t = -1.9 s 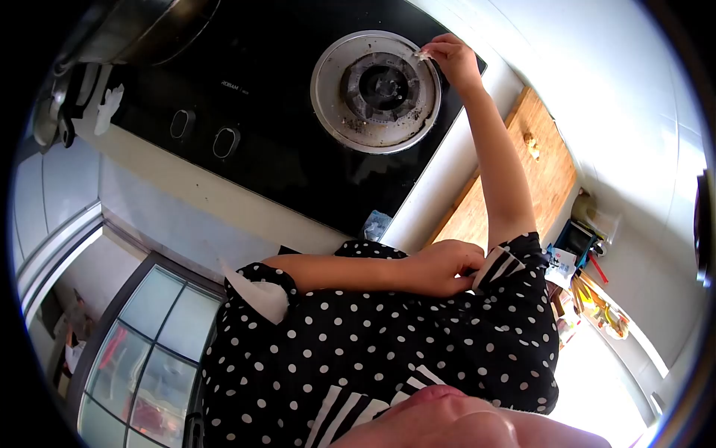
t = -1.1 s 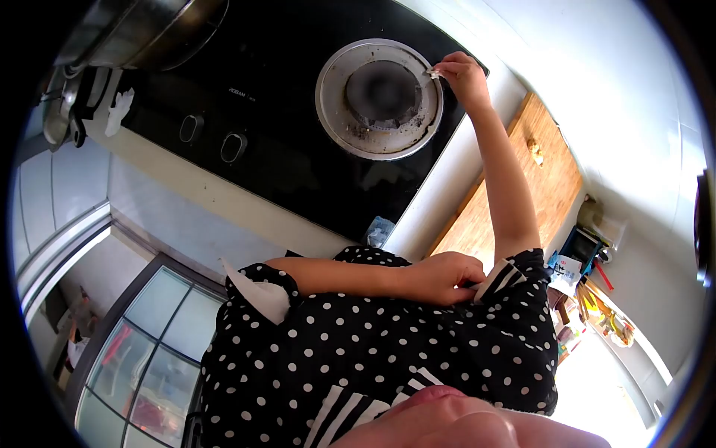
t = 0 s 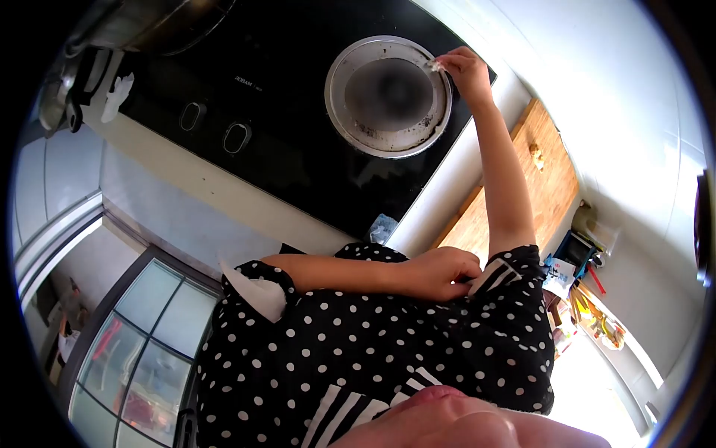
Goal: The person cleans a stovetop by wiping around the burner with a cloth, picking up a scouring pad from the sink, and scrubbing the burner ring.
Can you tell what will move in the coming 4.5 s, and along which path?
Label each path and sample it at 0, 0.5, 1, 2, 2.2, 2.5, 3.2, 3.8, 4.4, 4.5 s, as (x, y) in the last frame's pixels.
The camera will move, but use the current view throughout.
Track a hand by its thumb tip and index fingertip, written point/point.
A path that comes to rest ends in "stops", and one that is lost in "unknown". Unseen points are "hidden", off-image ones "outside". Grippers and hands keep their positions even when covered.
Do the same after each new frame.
soiled white cleaning wipe: (433, 66) (430, 68) (429, 136) (436, 113) (417, 133) (428, 118) (430, 118) (436, 96) (438, 104) (437, 92)
left hand: (467, 293)/(473, 290) (468, 296)/(475, 294) (464, 339)/(469, 337) (401, 360)/(409, 361) (400, 361)/(408, 364) (417, 353)/(426, 354) (434, 342)/(443, 342) (444, 334)/(450, 332) stops
right hand: (443, 63)/(439, 61) (437, 64)/(434, 62) (436, 151)/(427, 136) (443, 118)/(436, 107) (422, 142)/(414, 128) (433, 117)/(430, 112) (439, 125)/(430, 106) (438, 101)/(433, 94) (447, 117)/(439, 95) (445, 105)/(437, 83)

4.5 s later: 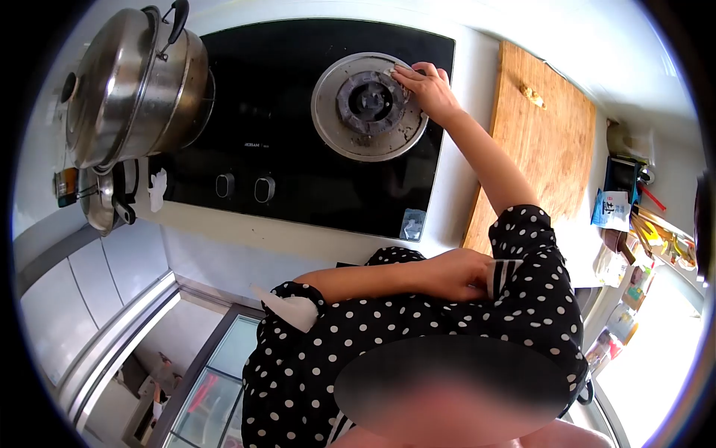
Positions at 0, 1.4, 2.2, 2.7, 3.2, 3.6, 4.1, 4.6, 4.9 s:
soiled white cleaning wipe: (404, 84) (380, 53) (434, 114) (430, 94) (421, 84) (402, 63) (408, 63) (417, 61) (406, 58)
left hand: (480, 297)/(488, 295) (487, 285)/(490, 280) (477, 312)/(482, 306) (480, 312)/(487, 308) (488, 298)/(487, 293) (496, 291)/(499, 283) (489, 293)/(493, 289) (491, 285)/(496, 280) (487, 282)/(494, 276)
right hand: (417, 91)/(399, 76) (391, 47)/(380, 43) (441, 113)/(431, 106) (444, 98)/(437, 87) (433, 85)/(423, 80) (412, 61)/(397, 59) (416, 67)/(401, 64) (428, 67)/(412, 66) (413, 64)/(398, 59)

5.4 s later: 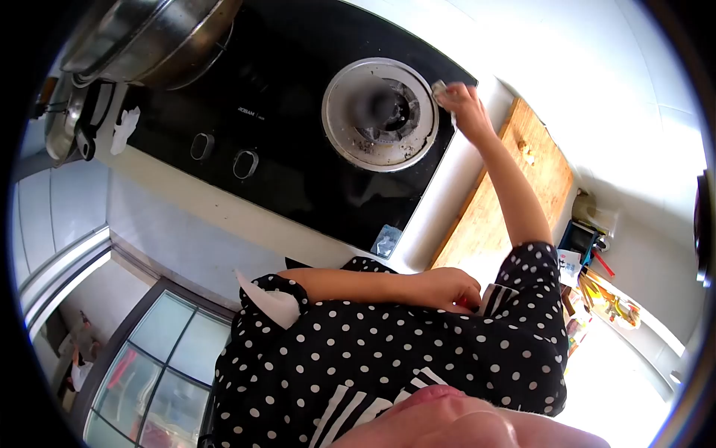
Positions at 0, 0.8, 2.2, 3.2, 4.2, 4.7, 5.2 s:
soiled white cleaning wipe: (441, 93) (445, 113) (440, 88) (375, 42) (436, 138) (428, 145) (432, 139)
left hand: (467, 316)/(473, 312) (466, 341)/(464, 334) (469, 329)/(473, 319) (448, 296)/(456, 290) (412, 360)/(417, 358) (400, 368)/(405, 366) (395, 363)/(405, 362)
right hand: (457, 107)/(434, 96) (453, 129)/(440, 118) (447, 110)/(435, 91) (383, 63)/(367, 49) (409, 150)/(429, 132) (409, 154)/(424, 144) (415, 141)/(428, 133)

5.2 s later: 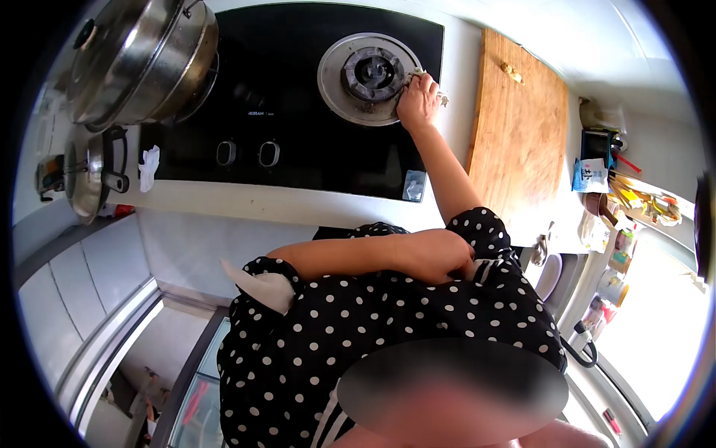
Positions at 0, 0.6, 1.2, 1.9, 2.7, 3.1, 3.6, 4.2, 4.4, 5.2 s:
soiled white cleaning wipe: (421, 84) (408, 80) (408, 87) (415, 74) (405, 92) (407, 95) (359, 118) (412, 86) (407, 94) (398, 101)
left hand: (449, 282)/(458, 280) (461, 283)/(466, 278) (462, 279)/(468, 274) (464, 282)/(468, 277) (465, 278)/(470, 274) (470, 283)/(472, 277) (461, 283)/(459, 275) (458, 279)/(461, 274) (455, 279)/(458, 276) (444, 282)/(446, 276)
right hand: (406, 90)/(415, 81) (405, 98)/(403, 89) (402, 103)/(401, 95) (413, 94)/(408, 77) (410, 94)/(408, 87) (419, 93)/(410, 87) (372, 116)/(371, 111) (416, 93)/(413, 92) (405, 107)/(405, 105) (402, 103)/(406, 101)

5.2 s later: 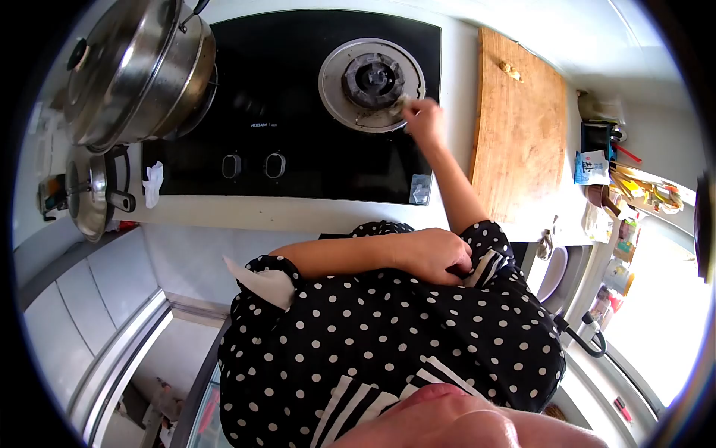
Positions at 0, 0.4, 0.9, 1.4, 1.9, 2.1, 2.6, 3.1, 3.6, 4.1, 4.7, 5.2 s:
soiled white cleaning wipe: (401, 106) (400, 112) (414, 80) (351, 112) (353, 38) (318, 76) (314, 75) (320, 105) (378, 127) (389, 118) (402, 106) (329, 97)
left hand: (455, 285)/(456, 279) (460, 278)/(459, 273) (466, 269)/(469, 263) (460, 276)/(464, 272) (414, 254)/(420, 247) (413, 270)/(419, 261) (418, 277)/(419, 268) (429, 286)/(430, 279) (447, 284)/(448, 279) (456, 292)/(459, 288) (459, 287)/(458, 282) (441, 279)/(446, 277)
right hand: (405, 108)/(408, 106) (407, 115)/(407, 109) (427, 80)/(422, 79) (358, 116)/(358, 116) (356, 40)/(360, 39) (325, 73)/(327, 74) (324, 81)/(323, 78) (331, 116)/(327, 113) (396, 132)/(385, 127) (402, 118)/(396, 110) (408, 108)/(405, 99) (331, 114)/(334, 109)

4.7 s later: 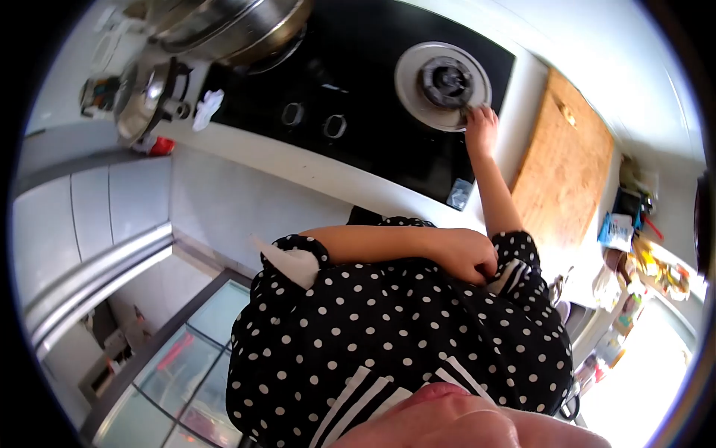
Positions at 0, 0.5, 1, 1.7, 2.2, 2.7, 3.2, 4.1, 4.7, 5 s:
soiled white cleaning wipe: (467, 113) (404, 84) (413, 51) (421, 83) (426, 107) (451, 52) (443, 118) (480, 103) (467, 121) (444, 117)
left hand: (479, 285)/(479, 281) (466, 270)/(470, 271) (447, 249)/(453, 248) (457, 243)/(466, 244) (475, 265)/(478, 261) (473, 243)/(479, 244) (447, 265)/(450, 263) (480, 269)/(479, 267) (486, 265)/(485, 264) (478, 262)/(479, 260)
right hand: (471, 116)/(470, 108) (401, 99)/(405, 96) (396, 69)/(399, 66) (417, 46)/(419, 48) (425, 126)/(426, 123) (451, 47)/(455, 47) (447, 120)/(449, 123) (486, 116)/(481, 106) (474, 116)/(470, 110) (445, 130)/(448, 121)

